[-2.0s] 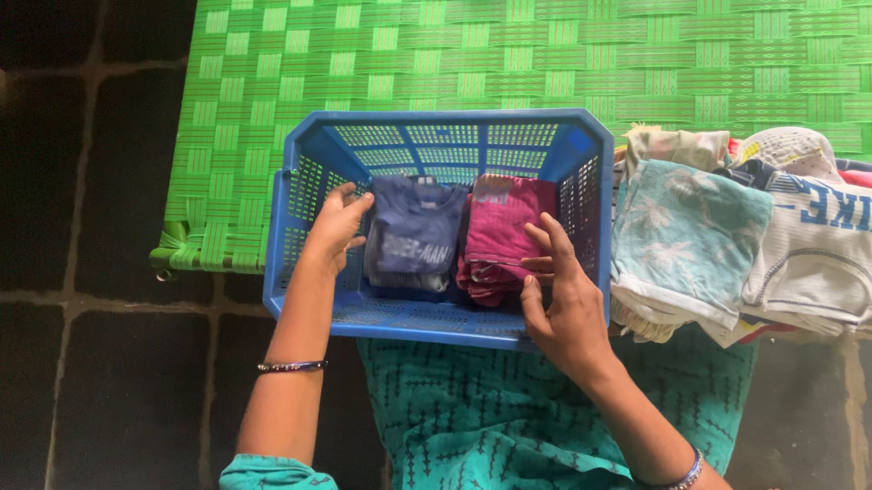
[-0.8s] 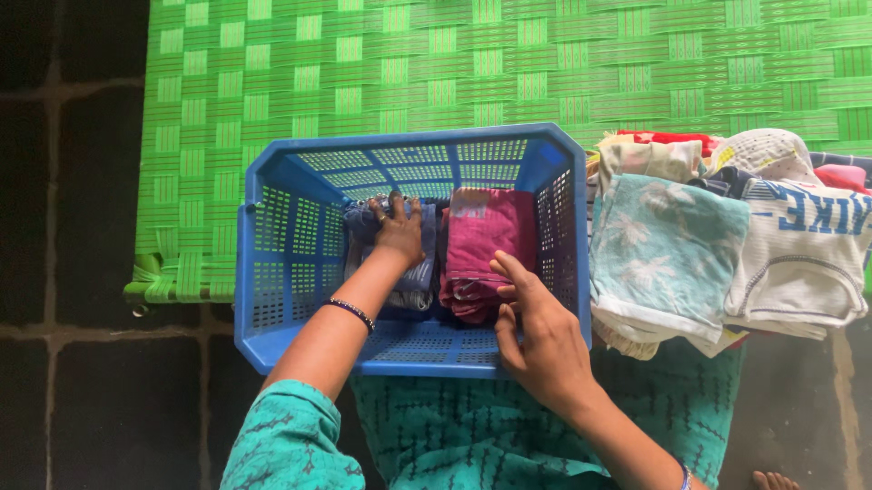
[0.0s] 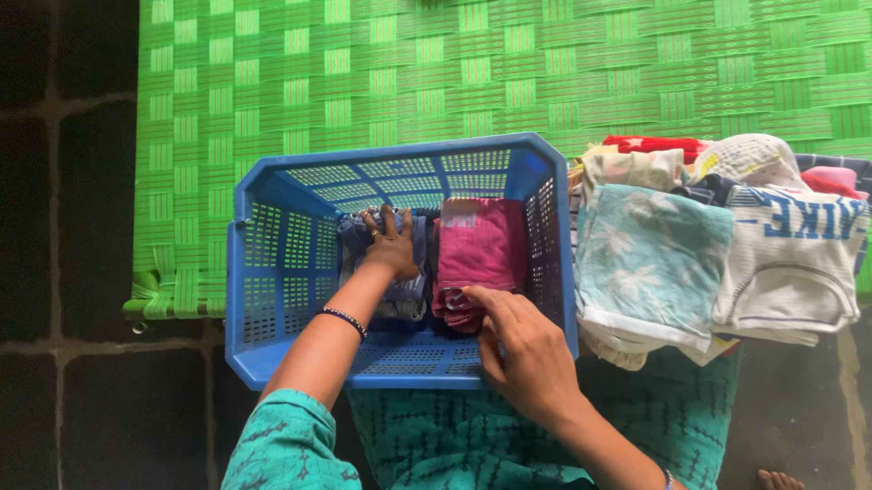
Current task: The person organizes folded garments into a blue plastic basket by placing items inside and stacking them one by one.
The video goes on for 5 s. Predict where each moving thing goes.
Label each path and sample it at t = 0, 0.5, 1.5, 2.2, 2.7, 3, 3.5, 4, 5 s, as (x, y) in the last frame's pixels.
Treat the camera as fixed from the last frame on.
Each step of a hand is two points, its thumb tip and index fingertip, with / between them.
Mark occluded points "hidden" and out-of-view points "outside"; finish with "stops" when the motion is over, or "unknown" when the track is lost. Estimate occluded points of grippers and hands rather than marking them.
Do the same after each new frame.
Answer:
light teal palm-print garment: (651, 265) (651, 265) (646, 270) (651, 340) (561, 343) (530, 341) (488, 327) (451, 313) (459, 289)
left hand: (415, 271)/(406, 207) (465, 250)/(462, 212) (595, 317)/(588, 272) (602, 342)/(594, 309) (511, 322)/(520, 296) (470, 315)/(481, 290) (440, 308)/(449, 295) (418, 319)/(376, 287) (464, 328)/(426, 275)
right hand: (487, 330)/(472, 285) (496, 336)/(475, 311) (680, 251)/(694, 230) (680, 358)/(714, 327) (595, 392)/(666, 265) (577, 385)/(592, 293) (526, 354)/(520, 300) (477, 331)/(471, 293) (487, 316)/(485, 290)

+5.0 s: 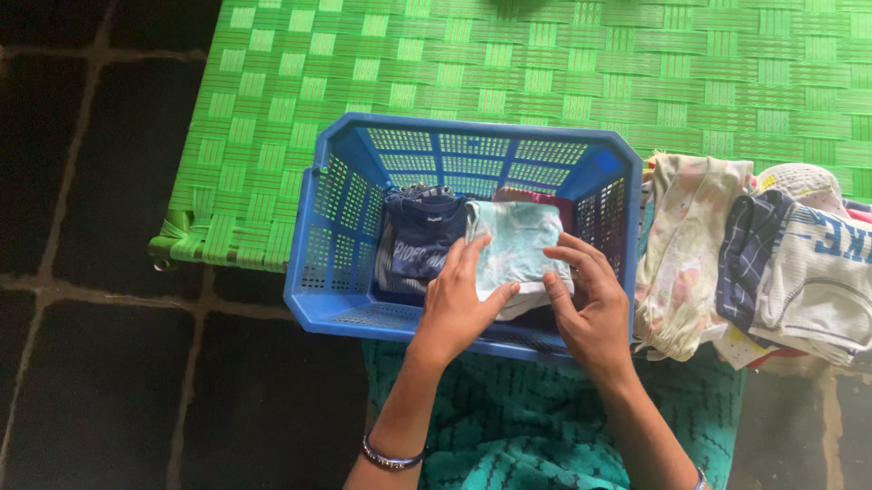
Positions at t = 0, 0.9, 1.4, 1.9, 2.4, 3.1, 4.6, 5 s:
light teal palm-print garment: (516, 252) (491, 245) (443, 228) (438, 225) (428, 215) stops
left hand: (518, 288)/(485, 237) (478, 282)/(460, 232) (430, 250)/(411, 216) (434, 238)/(414, 188) (447, 241)/(438, 191) (459, 251)/(431, 189) (669, 250)/(657, 209) (680, 291)/(674, 246)
right hand: (546, 275)/(547, 252) (512, 295)/(508, 264) (511, 298)/(507, 267) (511, 297)/(507, 268) (512, 296)/(508, 267) (509, 293)/(504, 263) (612, 296)/(612, 263) (730, 254)/(839, 227)

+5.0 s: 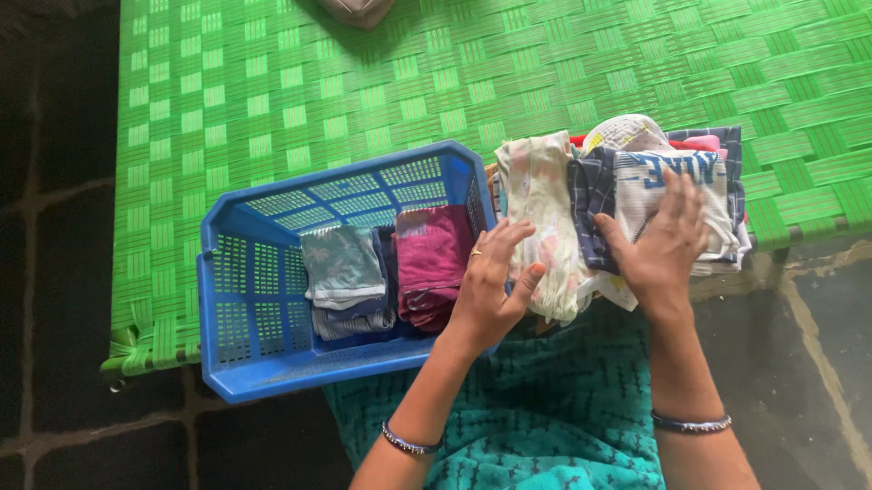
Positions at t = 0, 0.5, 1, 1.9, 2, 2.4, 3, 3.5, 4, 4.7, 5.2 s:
white 86 Club / Nike printed shirt: (673, 204) (671, 200) (576, 245) (431, 235) (427, 229) (423, 232) (424, 240) (418, 238) stops
left hand: (542, 267)/(531, 229) (530, 263)/(522, 232) (512, 253)/(502, 214) (407, 215)/(407, 202) (405, 208)/(406, 199) (410, 213)/(414, 208) (421, 233)/(407, 219) (455, 265)/(443, 216) (469, 276)/(471, 235) stops
right hand: (597, 218)/(670, 169) (678, 213)/(692, 173) (623, 239)/(602, 214) (481, 237)/(466, 208) (469, 234)/(460, 204) (452, 235)/(448, 207) (448, 267)/(455, 227) (448, 279)/(445, 246) (443, 278)/(441, 247) (438, 292)/(435, 256) (437, 298)/(434, 263)

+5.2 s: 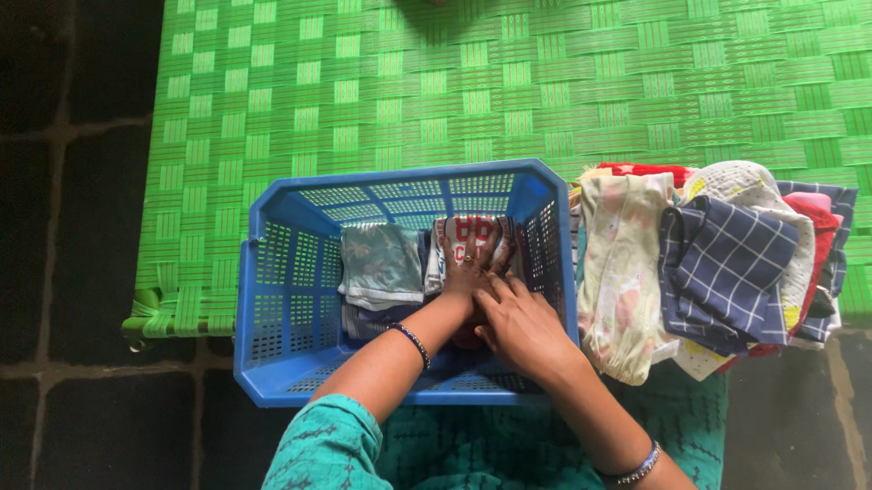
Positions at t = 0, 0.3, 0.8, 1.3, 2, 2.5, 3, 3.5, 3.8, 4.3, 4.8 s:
navy checkered garment: (726, 272) (726, 272) (726, 272) (726, 272) (726, 272) (709, 268) (602, 302) (567, 316) (547, 303) (472, 307) (422, 257)
left hand: (504, 292)/(512, 246) (505, 286)/(516, 242) (502, 298)/(514, 270) (520, 304)/(536, 270) (591, 328)/(592, 285) (590, 327)/(594, 293) (561, 288)/(545, 237) (519, 272)/(539, 261) (493, 293)/(517, 285) (445, 284)/(449, 264) (400, 237)/(409, 226)
right hand: (480, 330)/(482, 291) (482, 335)/(485, 289) (474, 342)/(463, 282) (494, 341)/(485, 288) (629, 302)/(688, 259) (696, 285)/(703, 264) (638, 314)/(634, 286) (637, 339)/(621, 307) (522, 370)/(511, 326) (517, 357)/(522, 305) (485, 338)/(486, 294)

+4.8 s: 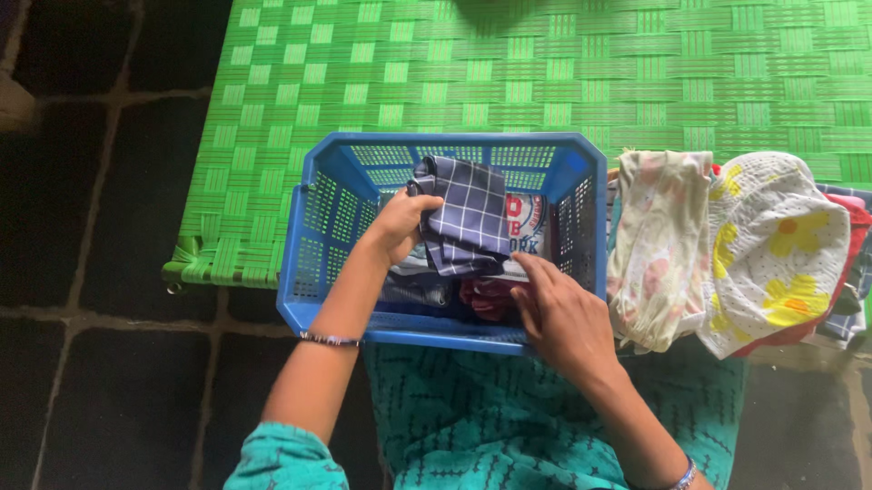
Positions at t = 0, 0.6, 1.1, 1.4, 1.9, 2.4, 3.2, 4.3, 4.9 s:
navy checkered garment: (462, 215) (449, 222) (443, 215) (449, 219) stops
cream floral garment: (661, 246) (661, 246) (661, 246) (661, 246) (661, 246) (661, 246) (661, 246) (658, 238) (627, 264)
left hand: (440, 199)/(449, 191) (442, 216)/(409, 177) (491, 259)/(476, 211) (492, 260)/(480, 212) (493, 260)/(483, 214) (492, 261)/(482, 214) (534, 274)/(533, 242) (618, 256)/(593, 209) (604, 249)/(590, 191)
right hand: (517, 290)/(523, 249) (514, 290)/(518, 265) (513, 291)/(520, 270) (513, 288)/(521, 268) (511, 286)/(519, 266) (510, 287)/(518, 269) (608, 258)/(611, 241) (657, 263)/(663, 253) (582, 310)/(618, 276)

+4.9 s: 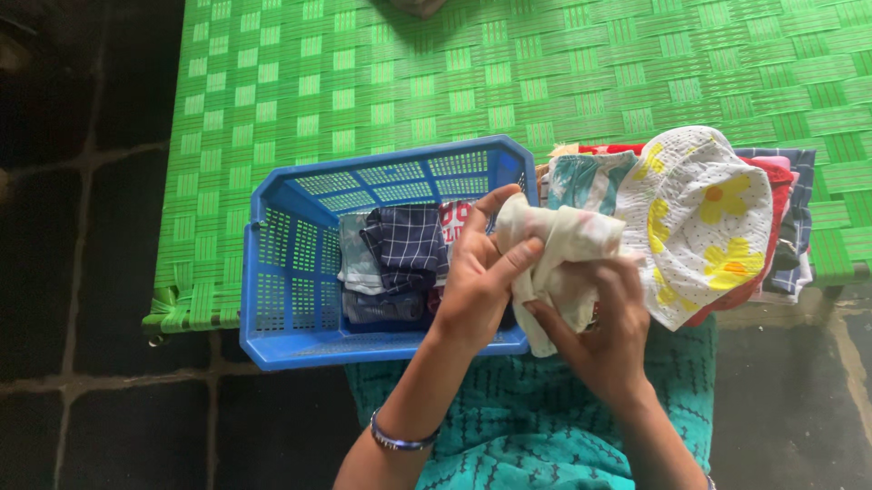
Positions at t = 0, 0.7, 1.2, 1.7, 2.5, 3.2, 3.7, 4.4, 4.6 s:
cream floral garment: (556, 256) (411, 267) (395, 306) (408, 309) (457, 318) (460, 314) (441, 299) stops
white hat with yellow flowers: (696, 223) (696, 223) (696, 223) (696, 223) (696, 223) (696, 223) (696, 223) (692, 217) (674, 207)
left hand: (534, 245)/(518, 191) (364, 272)/(351, 232) (372, 299)/(388, 289) (405, 303)/(382, 283) (489, 328)/(494, 319) (499, 321)/(509, 311) (523, 303)/(508, 283) (555, 306)/(539, 246) (562, 305)/(543, 236)
right hand: (530, 306)/(555, 268) (513, 301)/(514, 242) (508, 324)/(479, 290) (498, 319)/(473, 286) (507, 296)/(491, 289) (507, 293)/(491, 287) (681, 240)/(703, 218) (739, 252)/(747, 231) (741, 246)/(748, 243)

